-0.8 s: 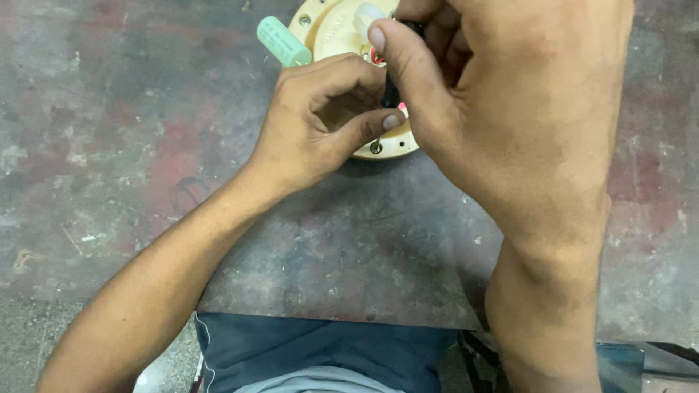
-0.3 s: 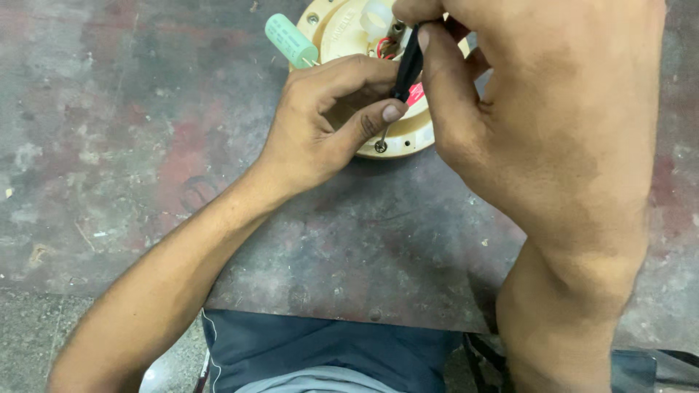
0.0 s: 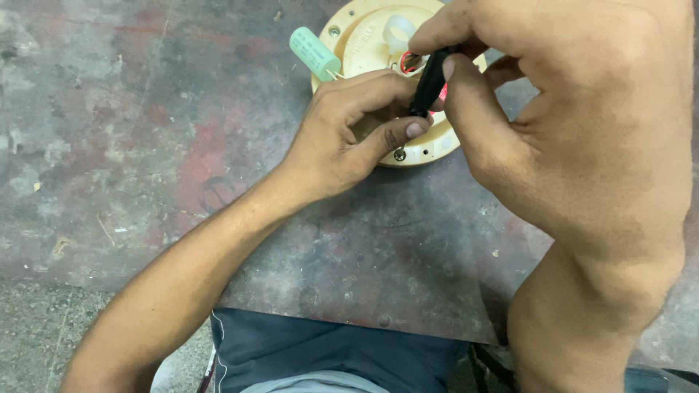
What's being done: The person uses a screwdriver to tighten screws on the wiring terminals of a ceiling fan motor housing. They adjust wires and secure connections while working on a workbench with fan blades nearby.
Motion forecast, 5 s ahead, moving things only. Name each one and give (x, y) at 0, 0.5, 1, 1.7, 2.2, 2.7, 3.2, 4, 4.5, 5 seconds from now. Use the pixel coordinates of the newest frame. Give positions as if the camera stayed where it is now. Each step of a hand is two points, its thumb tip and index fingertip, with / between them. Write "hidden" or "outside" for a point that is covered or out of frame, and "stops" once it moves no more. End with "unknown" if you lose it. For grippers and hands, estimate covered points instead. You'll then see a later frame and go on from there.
black-handled screwdriver: (427, 92) (423, 105) (433, 91) (417, 110) (433, 113) (469, 95) (433, 95) (413, 121) (415, 104) (413, 110)
cream round fan motor housing with green capacitor: (393, 72) (393, 72) (393, 72) (393, 72) (393, 72) (399, 55) (392, 50) (382, 58) stops
left hand: (424, 125)/(424, 102) (423, 132)/(417, 111) (420, 133)/(425, 93) (418, 131)/(418, 103) (427, 149)/(428, 103) (389, 131)/(425, 110) (392, 127)/(429, 85) (424, 147)/(404, 117) (413, 128)/(433, 100) (415, 131)/(410, 104)
right hand: (454, 70)/(460, 56) (442, 56)/(462, 55) (475, 50)/(473, 37) (419, 73)/(447, 44) (435, 71)/(463, 54) (506, 62)/(495, 47) (488, 64)/(436, 45) (407, 80)/(457, 74) (447, 64)/(420, 46) (414, 79)/(445, 44)

